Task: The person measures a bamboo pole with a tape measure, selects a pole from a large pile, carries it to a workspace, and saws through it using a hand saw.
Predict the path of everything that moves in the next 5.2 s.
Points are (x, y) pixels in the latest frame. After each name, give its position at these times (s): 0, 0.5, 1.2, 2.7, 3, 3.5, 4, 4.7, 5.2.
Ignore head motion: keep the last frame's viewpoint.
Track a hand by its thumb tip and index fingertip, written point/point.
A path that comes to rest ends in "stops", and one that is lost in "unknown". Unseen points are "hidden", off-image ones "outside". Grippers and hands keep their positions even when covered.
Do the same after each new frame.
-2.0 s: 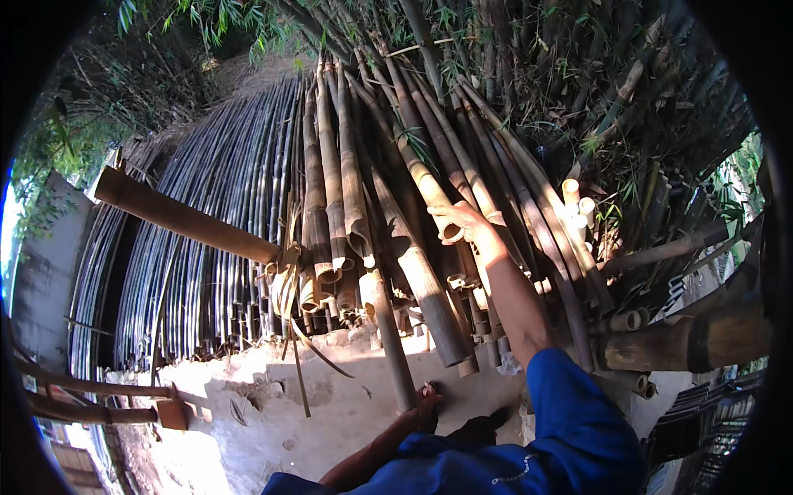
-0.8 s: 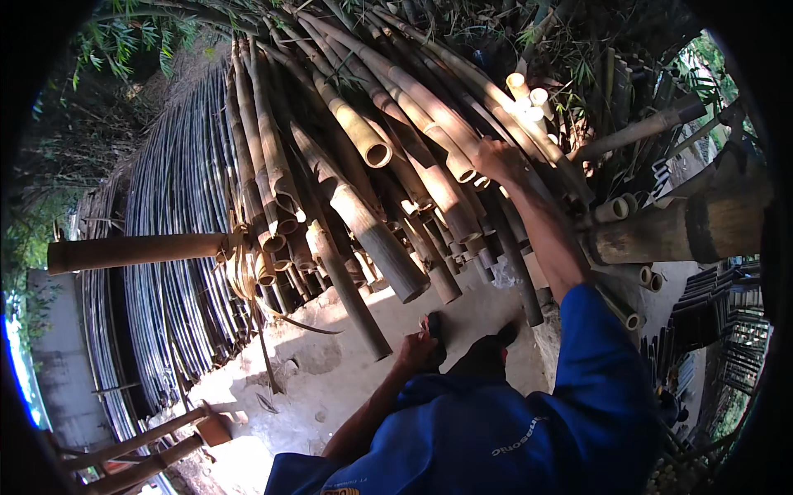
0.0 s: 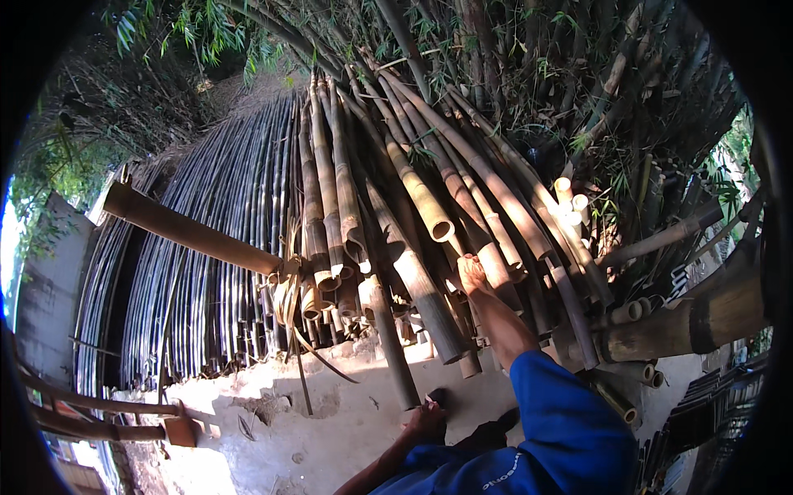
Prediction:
long tan bamboo pole: (394, 152) (448, 157) (614, 386) (536, 337) (520, 369) (594, 416) (641, 425) (676, 444) (687, 412)
pink measuring tape: (429, 403) (454, 405) (523, 347) hidden hidden (540, 328) (607, 442) (640, 440) (655, 438)
left hand: (439, 418)/(436, 415) (475, 412)/(474, 418) (508, 275)/(529, 292) (589, 432)/(590, 415) (543, 444)/(550, 427) (516, 374)/(523, 356) (622, 414)/(618, 386) (671, 454)/(674, 427) (663, 427)/(657, 419)
right hand: (453, 266)/(466, 259) (531, 209)/(515, 225) outside (540, 385)/(552, 343) (546, 415)/(550, 382) (603, 435)/(615, 411) (664, 438)/(655, 423) (691, 438)/(688, 429) (696, 398)/(687, 395)

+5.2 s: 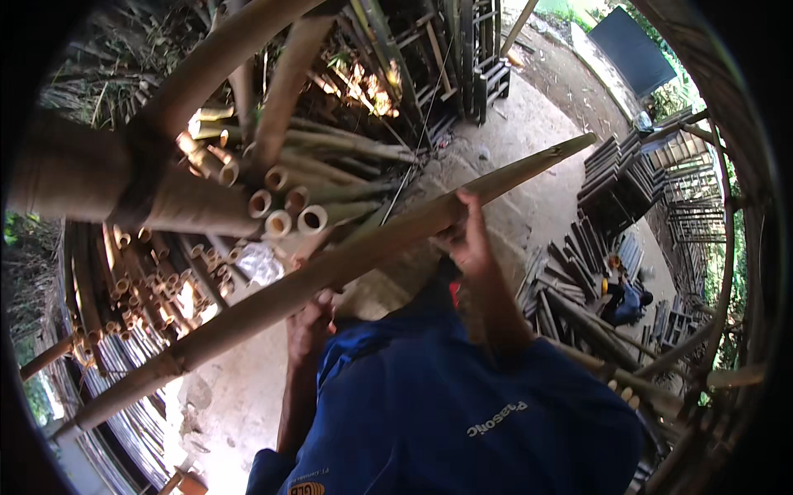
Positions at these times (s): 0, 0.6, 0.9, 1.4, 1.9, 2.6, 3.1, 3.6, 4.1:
long tan bamboo pole: (365, 251) (497, 132) (496, 129) (518, 136) (545, 120) (558, 108) (564, 94) (595, 89) (612, 101)
pink measuring tape: (330, 316) (469, 199) (468, 202) (523, 160) (517, 155) hidden hidden (582, 83) (600, 89)
left hand: (325, 297)/(327, 282) (448, 186)/(435, 191) (432, 177)/(441, 197) (515, 147)/(512, 147) (524, 154)/(518, 148) (548, 125)/(539, 122) (556, 103)/(552, 98) (584, 88)/(580, 84) (603, 91)/(600, 89)
right hand: (462, 194)/(445, 197) (533, 93)/(512, 95) (515, 100)/(501, 106) (538, 112)/(527, 116) (551, 107)/(546, 110) (560, 102)/(556, 104) (567, 89)/(564, 90) (597, 88)/(595, 90) (620, 106)/(619, 113)

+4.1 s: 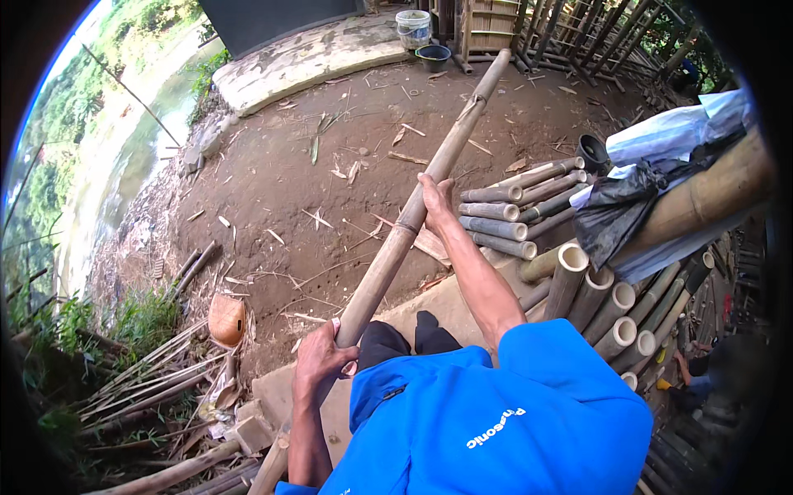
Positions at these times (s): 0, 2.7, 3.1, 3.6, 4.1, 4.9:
long tan bamboo pole: (399, 241) (603, 64) (633, 84) (665, 111) (697, 134) (731, 172)
pink measuring tape: (344, 366) (575, 46) (608, 65) (649, 93) (684, 119) (726, 161)
left hand: (354, 350)/(339, 341) (578, 50)/(578, 50) (615, 71)/(612, 70) (650, 93)/(649, 94) (691, 120)/(685, 116) (728, 165)/(724, 159)

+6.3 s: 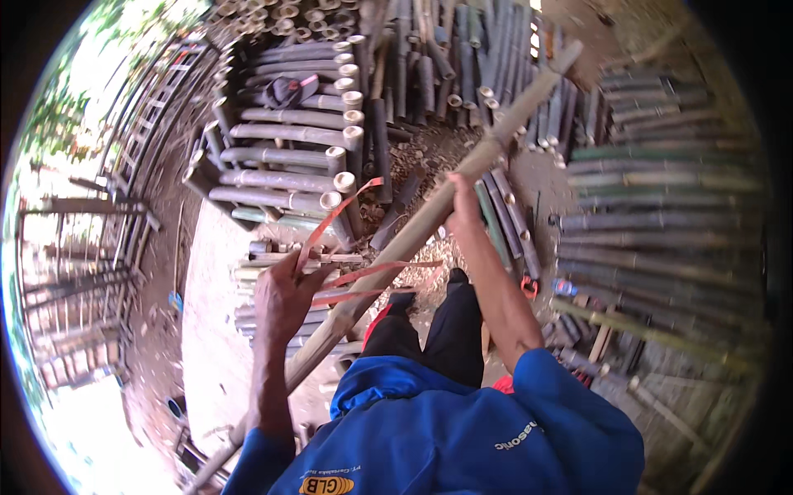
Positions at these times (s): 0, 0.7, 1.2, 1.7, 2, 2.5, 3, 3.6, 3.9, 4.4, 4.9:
long tan bamboo pole: (394, 257) (455, 216) (438, 218) (440, 217) (440, 244) (439, 239) (439, 239) (439, 239) (439, 239) (425, 223) (418, 221)
pink measuring tape: (325, 254) (371, 337) (434, 215) (421, 205) (375, 261) (420, 227) (446, 219) (440, 211) (458, 186) (505, 191) (503, 194)
left hand: (328, 274)/(313, 265) (385, 361)/(376, 353) (433, 232)/(426, 232) (434, 212)/(424, 210) (368, 260)/(367, 262) (417, 208)/(424, 208) (386, 306)/(385, 311) (425, 363)/(427, 366) (421, 344)/(422, 346) (392, 285)/(376, 272) (385, 292)/(375, 286)
right hand: (447, 175)/(444, 180) (481, 127)/(484, 129) (454, 212)/(448, 216) (432, 243)/(428, 247) (444, 174)/(445, 177) (430, 221)/(417, 204) (434, 183)/(435, 186) (426, 182)/(423, 181) (464, 137)/(461, 133) (523, 130)/(517, 118) (529, 174)/(526, 165)

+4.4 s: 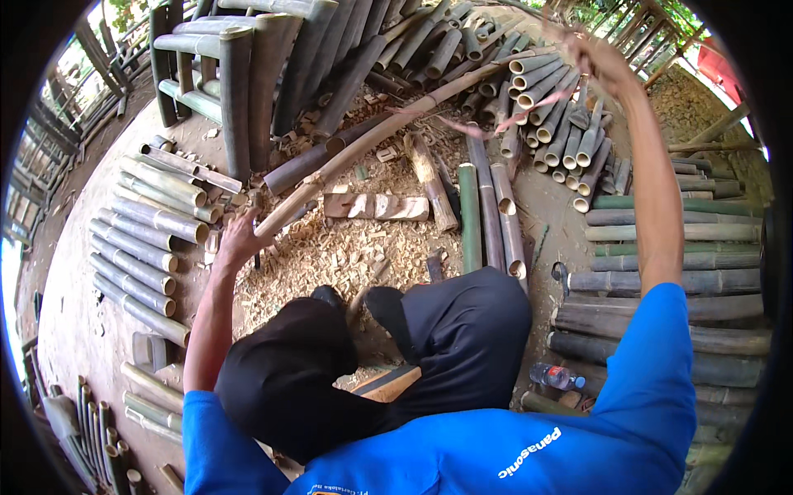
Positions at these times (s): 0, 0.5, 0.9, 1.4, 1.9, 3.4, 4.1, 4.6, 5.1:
long tan bamboo pole: (365, 142) (360, 159) (392, 169) (369, 185) (363, 190) (346, 186) (322, 210) (322, 209) (318, 217)
pink measuring tape: (527, 111) (520, 177) (525, 210) stops
hand saw with orange handle: (500, 336) (500, 336) (500, 336) (512, 329) (528, 320) (480, 234) (380, 268) stops
left hand: (270, 242)/(258, 209) (261, 260)/(253, 246) (275, 301)/(269, 282) (278, 305)/(263, 291) (265, 317)/(255, 306) (329, 216)/(321, 201) (301, 231)/(286, 242) (315, 241)/(296, 227) (297, 241)/(279, 253)
right hand: (569, 43)/(561, 37) (547, 189)/(544, 180) (537, 262)/(537, 262) (490, 382)/(497, 369) (532, 356)/(537, 353) (545, 305)/(539, 307) (439, 313)/(431, 289) (442, 315)/(436, 288) (442, 308)/(437, 280)

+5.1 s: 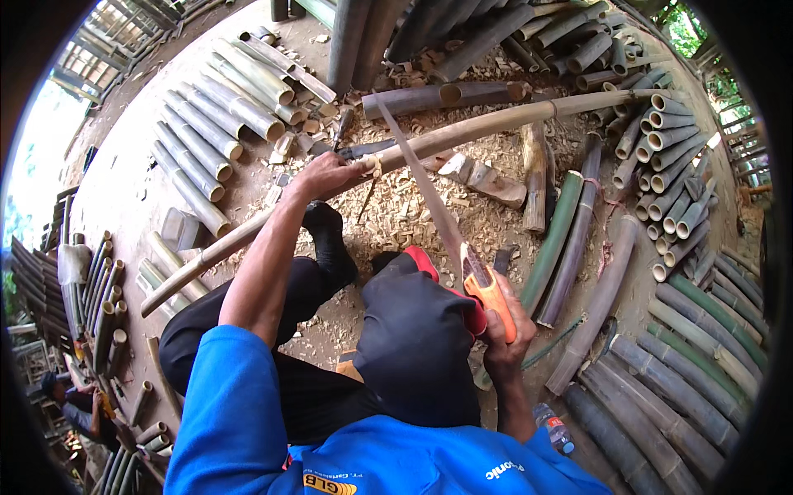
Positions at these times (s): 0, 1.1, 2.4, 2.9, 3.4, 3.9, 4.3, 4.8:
long tan bamboo pole: (399, 155) (413, 154) (400, 155) (408, 155) (417, 152) (420, 150) (415, 151) (420, 147)
hand saw with orange handle: (451, 238) (436, 209) (434, 232) (458, 282) (446, 234) (430, 193) (437, 216) (426, 167)
left hand: (367, 171)/(344, 176) (403, 154)/(381, 165) (363, 173)/(360, 171) (366, 172)/(359, 170) (373, 165)/(366, 165) (376, 165)/(370, 163) (374, 171)/(368, 169) (381, 163)/(375, 163)
right hand: (490, 310)/(499, 276) (470, 267)/(476, 239) (463, 289)/(469, 263) (488, 336)/(490, 311) (465, 301)/(475, 277) (443, 248)/(449, 227) (458, 268)/(466, 244) (443, 227)/(448, 206)

